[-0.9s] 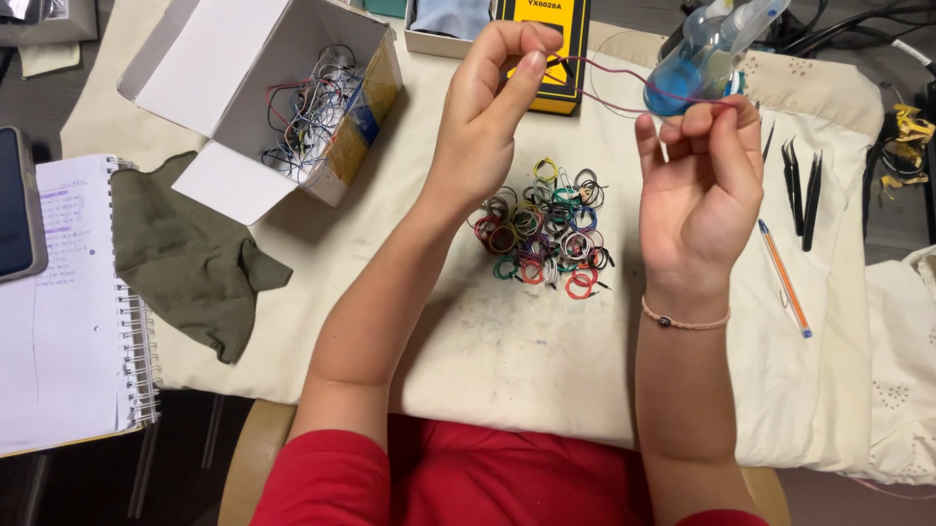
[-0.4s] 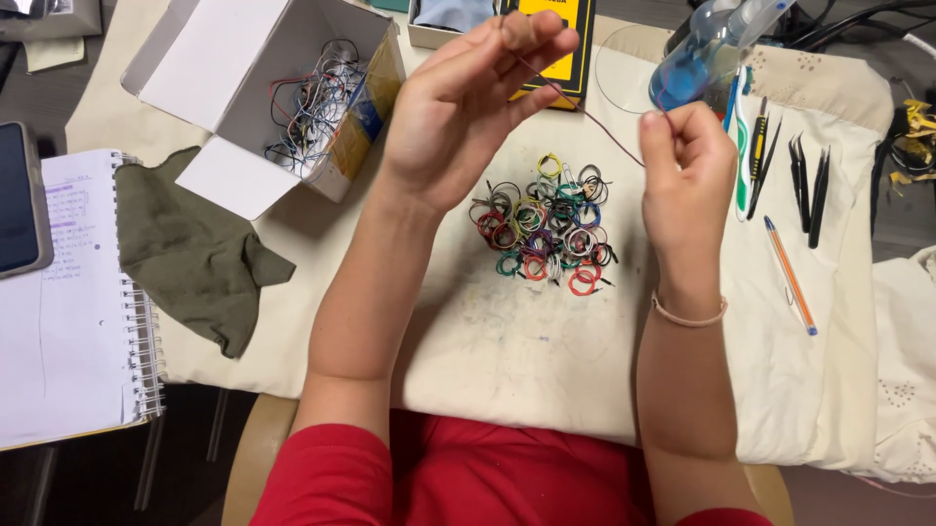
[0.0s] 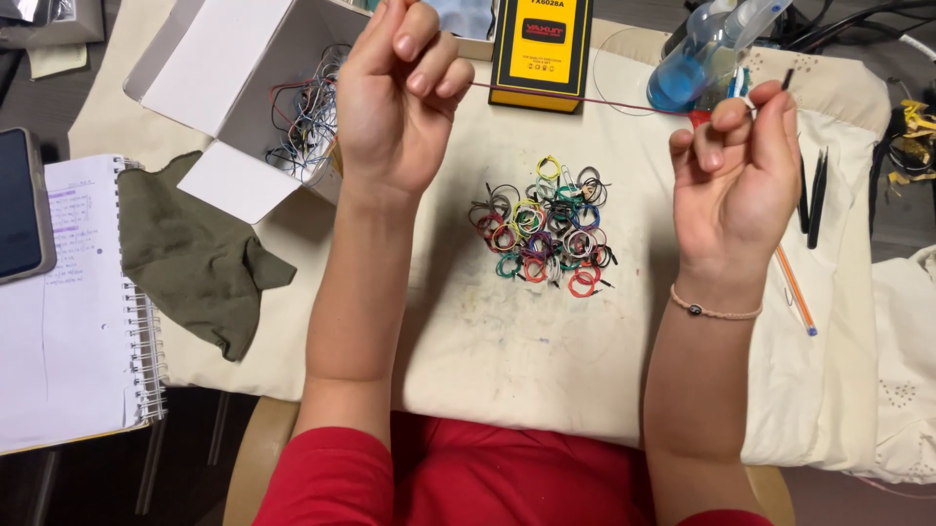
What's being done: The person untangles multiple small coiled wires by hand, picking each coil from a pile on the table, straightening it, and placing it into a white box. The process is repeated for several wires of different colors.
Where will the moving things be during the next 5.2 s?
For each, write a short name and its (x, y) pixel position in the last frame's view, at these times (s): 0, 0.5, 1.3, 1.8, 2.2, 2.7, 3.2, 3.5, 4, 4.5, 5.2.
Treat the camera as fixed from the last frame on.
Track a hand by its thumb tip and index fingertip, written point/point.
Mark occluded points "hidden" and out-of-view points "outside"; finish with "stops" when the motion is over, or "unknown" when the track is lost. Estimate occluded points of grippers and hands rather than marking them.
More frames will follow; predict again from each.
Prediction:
red jumper wire: (585, 99) (607, 176) (588, 193) hidden hidden hidden hidden hidden hidden hidden hidden
yellow jumper wire: (548, 169) (548, 169) (548, 169) (548, 169) (548, 169) (556, 171) (593, 135) (605, 106) (624, 120) (635, 120) (622, 120)
left hand: outside/(404, 44) (606, 106)/(605, 108) (608, 144)/(595, 154) (301, 56)/(301, 47) (324, 90)/(325, 104) (280, 18)/(279, 36) (588, 116)/(590, 114) (591, 91)/(590, 95) (613, 118)/(612, 121) (620, 126)/(614, 131) (622, 128)/(590, 139)
right hand: (776, 98)/(759, 98) (643, 134)/(627, 134) (607, 133)/(607, 155) (609, 145)/(622, 116) (583, 172)/(568, 148) (558, 167)/(554, 163) (615, 118)/(618, 127) (640, 118)/(649, 114) (643, 121)/(638, 103) (645, 127)/(638, 117) (631, 136)/(634, 124)

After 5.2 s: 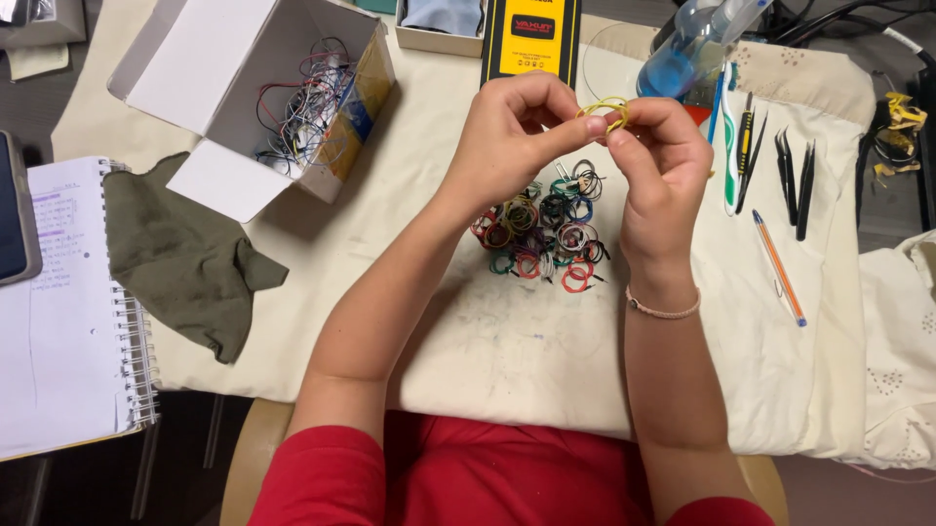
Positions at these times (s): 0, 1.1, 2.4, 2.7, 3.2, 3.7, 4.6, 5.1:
yellow jumper wire: (605, 115) (515, 60) (606, 90) (629, 120) (598, 102) hidden hidden hidden
pile of coiled colored wires: (543, 228) (543, 228) (543, 228) (543, 228) (543, 228) (543, 228) (527, 208) (553, 207)
left hand: (605, 123)/(575, 135) (485, 30)/(504, 45) (467, 16)/(498, 11) (484, 23)/(510, 2) (594, 121)/(606, 79) (312, 13)/(299, 59) unknown
right hand: (615, 131)/(618, 120) (576, 150)/(567, 171) (733, 109)/(745, 96) (751, 101)/(762, 60) (612, 130)/(621, 117) (593, 154)/(570, 110) (486, 241)/(513, 183) (581, 194)/(569, 166)

